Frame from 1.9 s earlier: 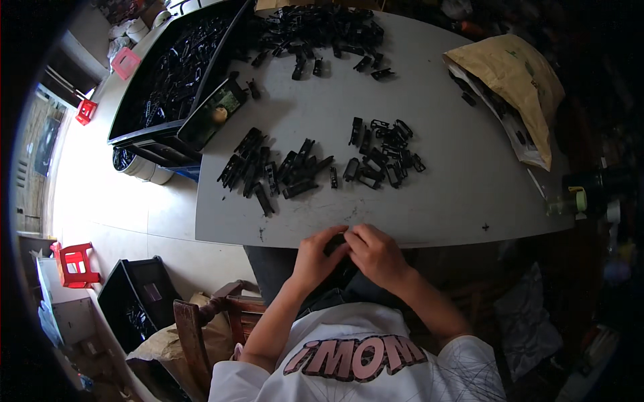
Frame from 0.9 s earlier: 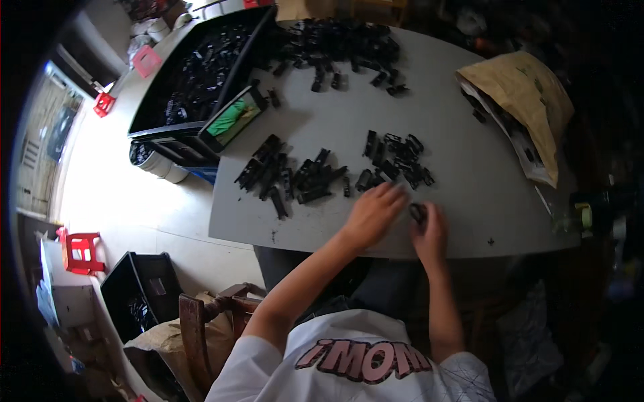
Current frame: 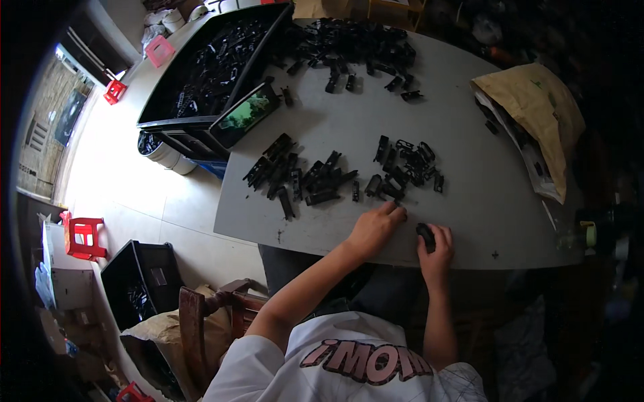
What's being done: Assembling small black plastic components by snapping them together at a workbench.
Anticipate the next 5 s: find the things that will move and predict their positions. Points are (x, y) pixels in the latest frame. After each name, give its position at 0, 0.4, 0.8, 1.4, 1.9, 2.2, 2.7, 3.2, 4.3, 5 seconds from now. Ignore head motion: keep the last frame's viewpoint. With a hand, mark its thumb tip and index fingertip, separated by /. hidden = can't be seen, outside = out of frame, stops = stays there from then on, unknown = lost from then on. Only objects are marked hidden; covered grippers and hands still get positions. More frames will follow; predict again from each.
long black plastic piece: (322, 197) (322, 197) (324, 196) (330, 212) (349, 232) (349, 231) (337, 223) hidden hidden hidden
small black plastic clip: (355, 190) (355, 190) (355, 190) (355, 190) (355, 190) (355, 190) (355, 190) (359, 199) (366, 221) (366, 221)
black plastic clip shell: (426, 236) (410, 226) (402, 221) (401, 221) (370, 234) hidden hidden hidden hidden hidden
black plastic clip shell: (391, 192) (391, 192) (391, 192) (391, 192) (391, 192) (391, 192) (390, 195) (402, 218) (402, 224) (394, 227)
left hand: (397, 225)/(403, 215) (352, 210)/(360, 203) (320, 208)/(317, 192) (327, 222)/(324, 207) (352, 238)/(356, 222) (359, 238)/(359, 219) (339, 214)/(340, 211) (350, 205)/(347, 197) (352, 206)/(354, 196) (338, 192)/(337, 179)
right hand: (422, 237)/(430, 226) (411, 232)/(413, 216) (403, 229)/(400, 213) (400, 226)/(402, 211) (372, 241)/(367, 224) (367, 239)/(368, 223) (384, 212)/(389, 203) (402, 218)/(406, 210) (402, 230)/(409, 212) (394, 232)/(397, 217)

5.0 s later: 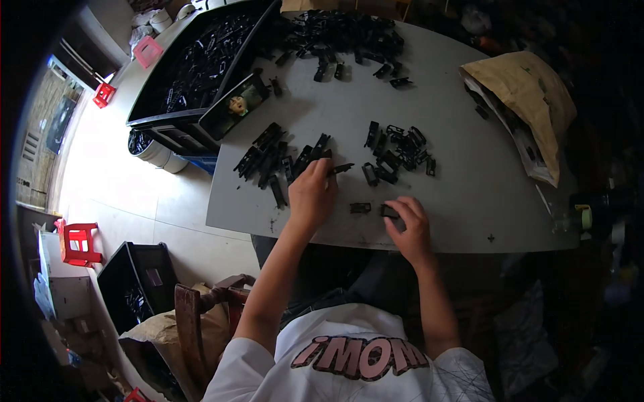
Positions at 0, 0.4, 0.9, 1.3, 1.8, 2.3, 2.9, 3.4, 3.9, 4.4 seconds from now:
long black plastic piece: (338, 170) (319, 201) (334, 222) (344, 222) (344, 228) hidden hidden hidden hidden hidden
small black plastic clip: (360, 208) (356, 209) (351, 224) hidden hidden hidden hidden hidden hidden hidden
black plastic clip shell: (389, 211) (364, 211) (357, 229) hidden hidden hidden hidden hidden hidden hidden
black plastic clip shell: (370, 174) (370, 174) (370, 174) (370, 174) (370, 174) (370, 174) (371, 173) (370, 217) (357, 223) (360, 237)
long black plastic piece: hidden (320, 162) (320, 162) (320, 162) (320, 162) (325, 158) (320, 189) (329, 215) (333, 218) (347, 234)
left hand: (331, 179)/(330, 165) (317, 202)/(316, 193) (335, 221)/(338, 212) (349, 220)/(351, 210) (345, 219)/(345, 215) (321, 169)/(319, 156) (326, 195)/(327, 175) (334, 213)/(332, 197) (335, 215)/(339, 202) (347, 236)/(346, 222)
right hand: (389, 218)/(392, 203) (363, 216)/(361, 201) (350, 231)/(349, 215) (356, 233)/(355, 219) (391, 208)/(400, 203) (401, 217)/(400, 205) (373, 181)/(371, 168) (368, 224)/(377, 211) (360, 230)/(363, 215) (357, 242)/(367, 234)

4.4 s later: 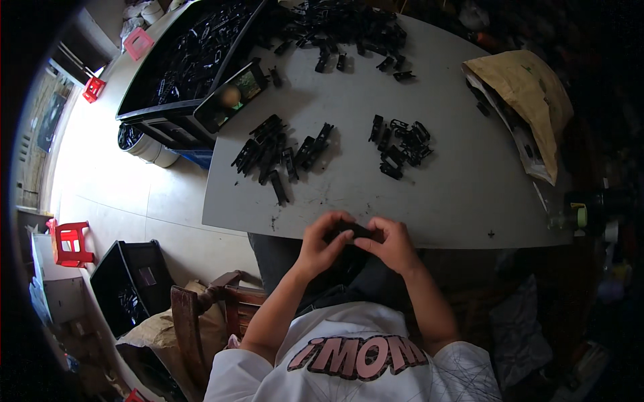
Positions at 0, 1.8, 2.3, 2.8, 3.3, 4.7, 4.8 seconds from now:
small black plastic clip: hidden (348, 185) (348, 196) stops
left hand: (349, 232)/(349, 218) (348, 196)/(348, 184) (342, 218)/(355, 203) (345, 215)/(354, 202) (334, 211)/(342, 197) (330, 288)/(327, 283) (331, 287)/(327, 283)
right hand: (359, 239)/(369, 230) (396, 209)/(393, 205) (391, 209)/(391, 209) (351, 273)/(356, 264) (355, 277)/(354, 270) (345, 307)/(344, 306) (347, 311)/(346, 311)

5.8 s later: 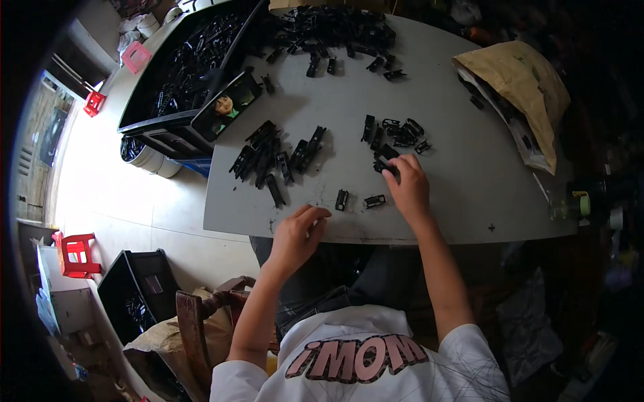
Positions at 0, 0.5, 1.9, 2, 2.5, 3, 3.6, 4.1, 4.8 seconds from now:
long black plastic piece: (316, 139) (316, 139) (316, 139) (316, 139) (316, 139) (316, 139) (323, 182) (339, 203) (347, 210)
small black plastic clip: (342, 200) (342, 200) (342, 200) (342, 200) (342, 200) (342, 200) (363, 197) (351, 205) hidden
small black plastic clip: (374, 201) (374, 201) (362, 228) (366, 233) hidden hidden hidden hidden hidden
black plastic clip shell: (386, 168) (404, 189) (376, 232) (378, 236) hidden hidden hidden hidden hidden
black plastic clip shell: (388, 154) (388, 154) (388, 154) (388, 154) (385, 176) (391, 204) (373, 202) (360, 211) hidden
left hand: (322, 225)/(327, 218) (306, 175)/(303, 166) (349, 235)/(351, 214) (351, 239)/(355, 220) (313, 209)/(317, 197) (339, 190)/(351, 173) (328, 180)/(324, 170) (341, 193)/(340, 192) (347, 211)/(348, 203)
right hand: (387, 172)/(392, 167) (401, 193)/(408, 181) (362, 241)/(367, 228) (362, 246)/(369, 237) (384, 182)/(388, 173) (391, 206)/(397, 192) (372, 205)/(365, 190) (355, 215)/(357, 200) (380, 192)/(379, 183)

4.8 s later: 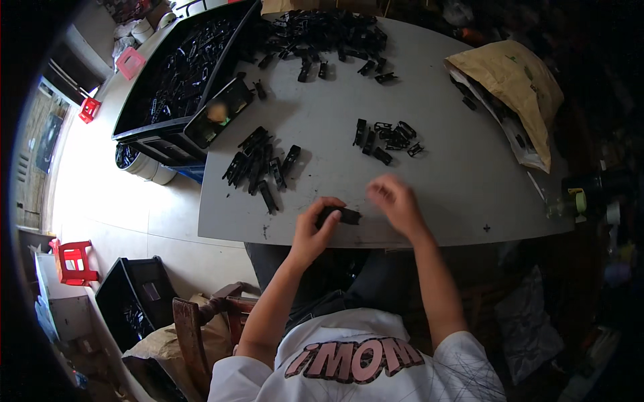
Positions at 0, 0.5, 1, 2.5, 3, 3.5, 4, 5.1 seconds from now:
long black plastic piece: (341, 215) (322, 218) hidden hidden hidden hidden hidden hidden
long black plastic piece: hidden hidden hidden (321, 225) (325, 227) (326, 227) (326, 227) (345, 263)
black plastic clip shell: hidden hidden hidden (407, 146) (388, 193) (386, 197) (389, 195) (368, 265)
left hand: (342, 215)/(343, 207) (334, 213)/(333, 215) (340, 197)/(342, 190) (313, 225)/(318, 219) (323, 233)/(325, 220) (323, 235)/(325, 222) (326, 234)/(327, 219) (347, 266)/(350, 245)
right hand: (375, 195)/(374, 186) (391, 170)/(402, 154) (383, 167)/(397, 161) (418, 141)/(411, 130) (391, 202)/(390, 186) (387, 203)/(387, 190) (390, 201)/(391, 186) (358, 278)/(364, 264)

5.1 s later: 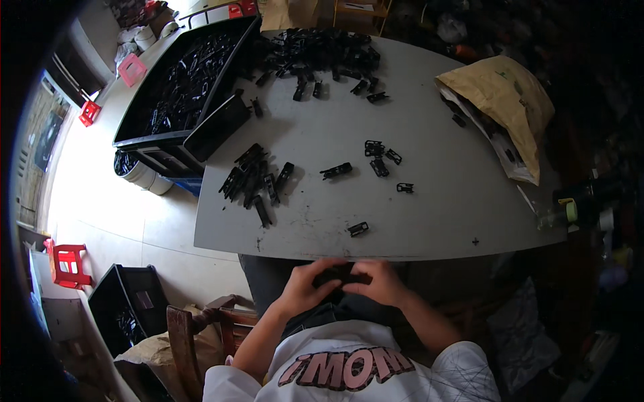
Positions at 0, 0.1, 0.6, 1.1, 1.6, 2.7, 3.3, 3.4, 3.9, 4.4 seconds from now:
handful of black plastic clips: hidden hidden hidden (452, 117) (397, 128) (385, 178) stops
handful of black plastic clips: hidden hidden hidden hidden hidden (443, 117) (410, 165) stops
left hand: (336, 279)/(339, 259) (338, 286)/(342, 270) (326, 232)/(329, 227) (324, 243)/(326, 237) (320, 242)/(322, 237) (322, 252)/(325, 242) (328, 234)/(330, 226) (326, 234)/(328, 226) (344, 241)/(340, 227) (346, 238)/(346, 226)
right hand: (347, 290)/(353, 277) (344, 289)/(352, 279) (448, 171)/(455, 163) (454, 108)/(460, 107) (402, 137)/(396, 122) (438, 121)/(437, 111) (425, 161)/(423, 153) (430, 178)/(436, 175) (397, 227)/(399, 212) (366, 237)/(360, 225)

